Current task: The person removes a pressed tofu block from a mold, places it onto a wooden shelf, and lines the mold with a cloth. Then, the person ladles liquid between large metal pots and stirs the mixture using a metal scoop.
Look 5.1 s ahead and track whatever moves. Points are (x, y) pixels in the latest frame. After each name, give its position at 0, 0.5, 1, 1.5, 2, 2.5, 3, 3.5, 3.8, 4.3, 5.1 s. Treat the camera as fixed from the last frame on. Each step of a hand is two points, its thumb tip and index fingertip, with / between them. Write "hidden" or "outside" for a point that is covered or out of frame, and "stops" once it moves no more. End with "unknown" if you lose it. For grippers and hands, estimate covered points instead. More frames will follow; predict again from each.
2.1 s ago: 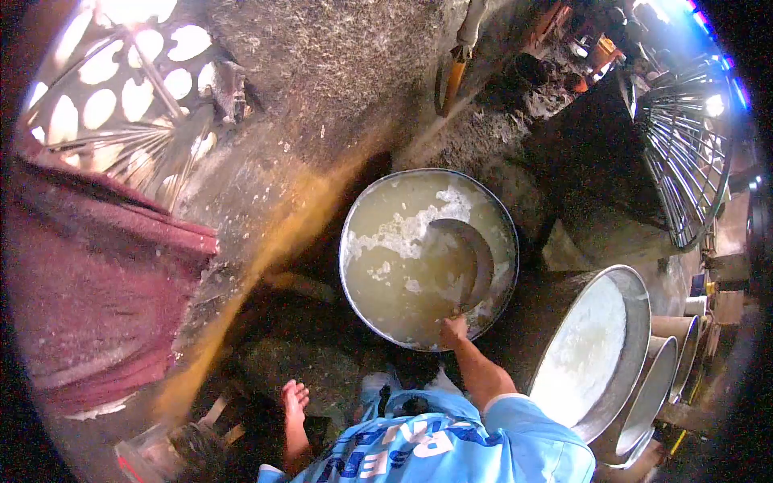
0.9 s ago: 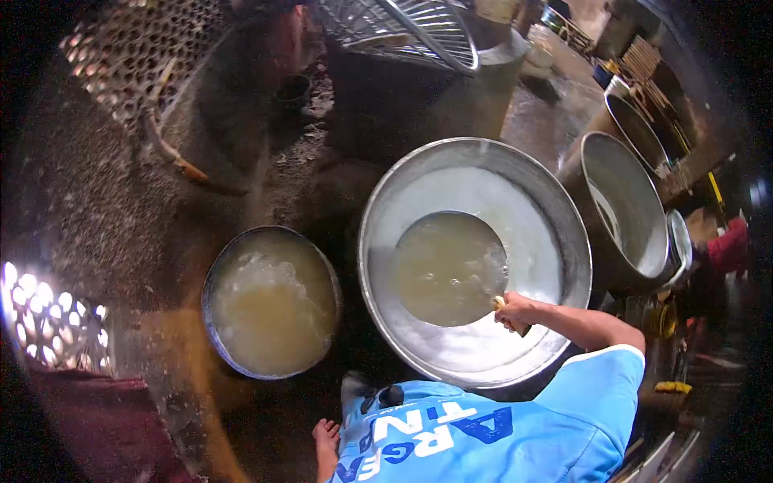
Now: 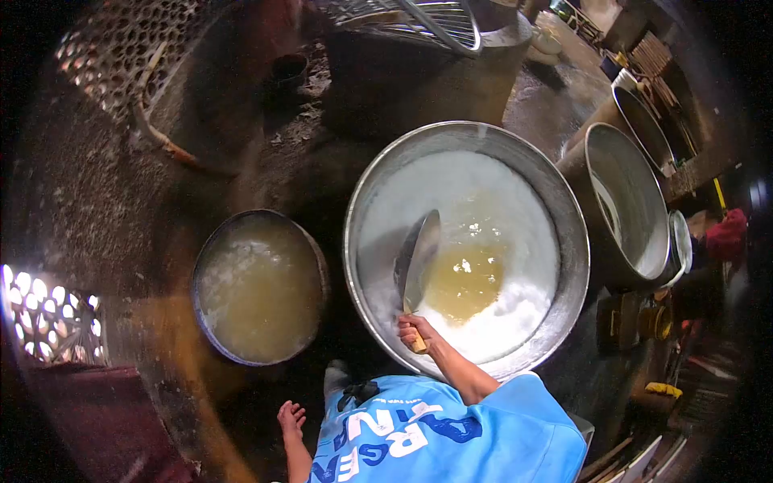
round metal scoop with wooden handle: (418, 261) (255, 225) (276, 295) (257, 285) (459, 263) (470, 288) (328, 241) (274, 270) (269, 300) (252, 288) (476, 281)
left hand: (287, 404)/(289, 401) (253, 419)/(256, 417) (279, 458)/(287, 456) (268, 432)/(273, 429) (290, 398)/(292, 395) (282, 391)/(283, 390) (269, 404)/(272, 401) (284, 457)/(291, 455) (284, 463)/(292, 460) (267, 429)/(271, 425) (295, 405)/(297, 402)
right hand: (401, 317)/(405, 322) (292, 255)/(298, 244) (304, 332)/(306, 335) (299, 340)/(302, 340) (487, 324)/(492, 321) (458, 340)/(461, 340) (344, 321)/(349, 323) (305, 282)/(311, 276) (295, 336)/(298, 340) (300, 340)/(302, 338) (478, 337)/(481, 335)

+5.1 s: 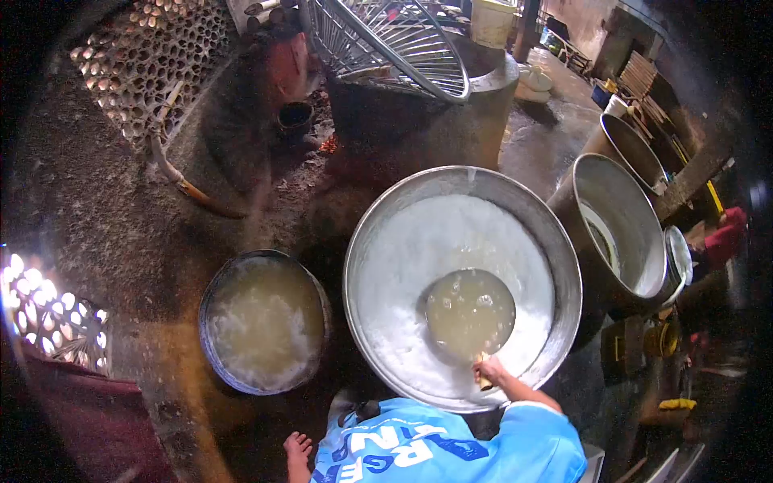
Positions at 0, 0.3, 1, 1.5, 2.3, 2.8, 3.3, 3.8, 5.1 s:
round metal scoop with wooden handle: (470, 315) (463, 318) (251, 260) (280, 333) (332, 298) (468, 311) (446, 307) (274, 256) (295, 305)
left hand: (294, 433)/(296, 431) (284, 418)/(286, 417) (263, 446)/(266, 443) outside (273, 434)/(278, 432) (292, 427)/(294, 425) (279, 409)/(281, 408) (270, 445)/(273, 443) (275, 451)/(278, 447)
right hand: (473, 367)/(476, 366) (437, 362)/(440, 362) (290, 289)/(295, 292) (303, 360)/(306, 363) (375, 358)/(380, 358) (474, 365)/(477, 361) (418, 349)/(420, 350) (306, 308)/(311, 307) (345, 360)/(349, 358)

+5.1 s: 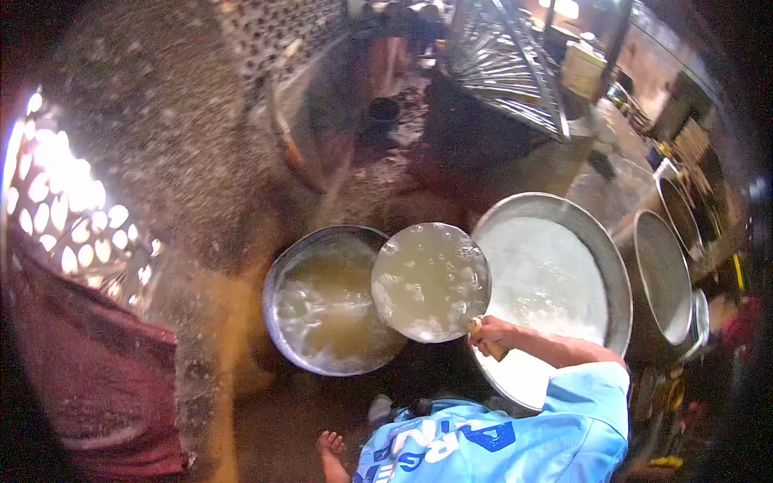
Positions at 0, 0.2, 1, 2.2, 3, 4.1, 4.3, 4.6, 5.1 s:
round metal scoop with wooden handle: (430, 283) (505, 290) (545, 322) (509, 278) (580, 358) (543, 334) (522, 339) (519, 312) (510, 289)
left hand: (322, 436)/(326, 432) (342, 422)/(344, 421) (386, 385)/(383, 384) (358, 421)/(360, 420) (425, 382)/(424, 381) (419, 399)/(418, 396) (414, 382)/(414, 379) (398, 377)/(399, 377) (374, 405)/(375, 405)
right hand: (471, 342)/(474, 341) (533, 347)/(536, 346) (532, 366)/(534, 364) (533, 297)/(535, 285) (607, 372)/(607, 364) (564, 359)/(567, 355) (546, 368)/(549, 361) (558, 345)/(561, 332) (537, 303)/(537, 295)

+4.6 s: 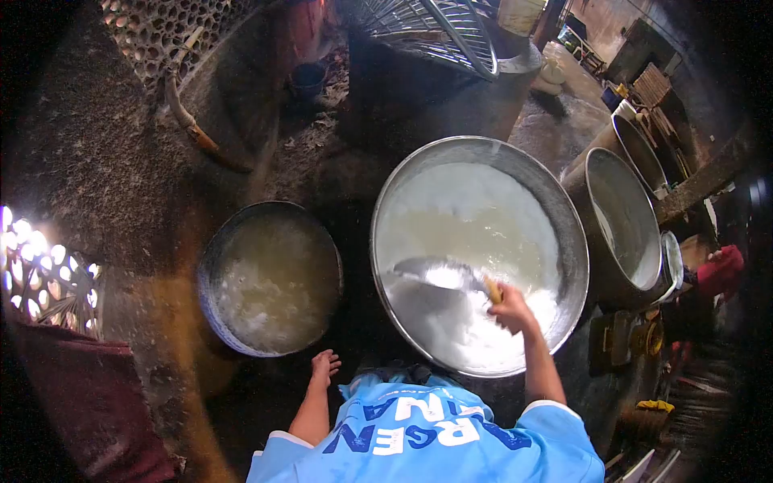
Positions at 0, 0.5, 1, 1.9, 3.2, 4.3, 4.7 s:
round metal scoop with wooden handle: (437, 274) (431, 247) (490, 305) (526, 272) (426, 246) (563, 265) (514, 278)
left hand: (329, 352)/(332, 351) (314, 382)/(317, 381) (340, 354)/(342, 351) (362, 398)/(362, 397) (318, 382)/(321, 380) (364, 390)/(367, 385) (362, 394)/(363, 392)
right hand: (489, 309)/(491, 294) (465, 260)/(464, 250) (514, 321)/(516, 312) (552, 294)/(554, 289) (460, 264)/(463, 252) (593, 295)/(593, 283) (540, 301)/(542, 297)

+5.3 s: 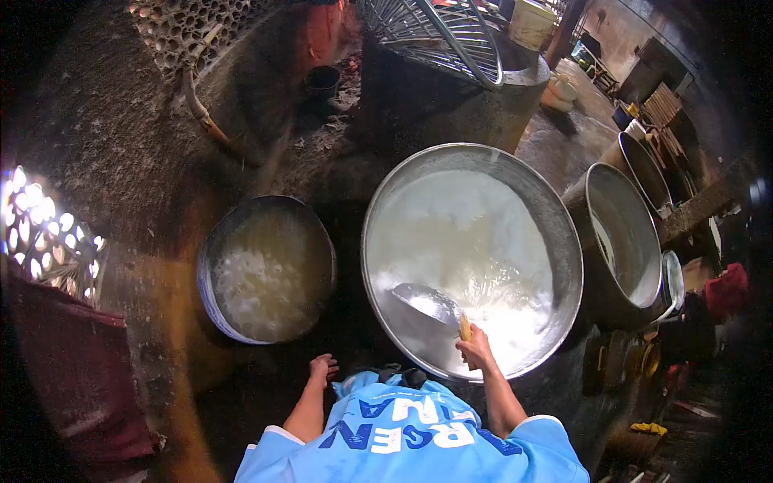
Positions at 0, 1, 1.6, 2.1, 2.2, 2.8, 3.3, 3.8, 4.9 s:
round metal scoop with wooden handle: (428, 305) (461, 304) (546, 291) (499, 291) (489, 296) (429, 299) (424, 252) (481, 313) (484, 301)
left hand: (328, 356)/(330, 355) (324, 361)/(327, 360) (351, 380)/(354, 376) (342, 392)/(345, 390) (340, 388)/(343, 386) (320, 349)/(324, 347) (311, 369)/(313, 368) (335, 356)/(338, 353) (344, 385)/(345, 383)
right hand: (460, 343)/(465, 332) (490, 322)/(491, 314) (583, 322)/(583, 307) (525, 316)/(527, 311) (513, 324)/(515, 318) (476, 337)/(479, 317) (455, 273)/(458, 260) (505, 333)/(507, 324) (511, 326)/(513, 319)

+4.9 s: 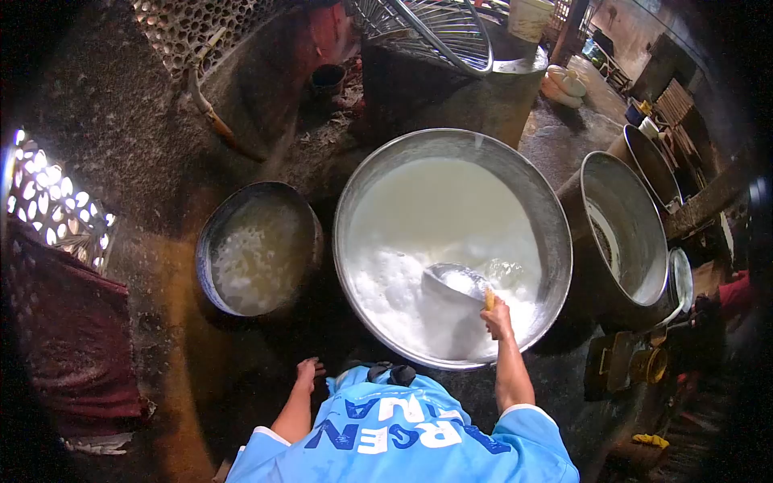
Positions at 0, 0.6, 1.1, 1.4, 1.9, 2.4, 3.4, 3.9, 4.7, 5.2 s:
round metal scoop with wooden handle: (458, 284) (390, 272) (397, 234) (431, 277) (495, 316) (499, 256) (386, 228) (407, 254) (509, 293) (478, 270)
left hand: (316, 359)/(318, 358) (300, 323)/(304, 323) (290, 345)/(294, 345) (299, 339)/(302, 339) (324, 339)/(328, 335) (318, 361)/(322, 359) (293, 331)/(297, 330) (290, 342)/(294, 342) (324, 349)/(328, 345) (318, 360)/(323, 358)
right hand: (485, 312)/(489, 305) (435, 310)/(440, 288) (426, 257)/(432, 247) (455, 299)/(459, 291) (533, 340)/(534, 324) (527, 288)/(529, 280) (430, 271)/(432, 247) (433, 276)/(439, 268) (553, 324)/(554, 302) (505, 301)/(508, 293)

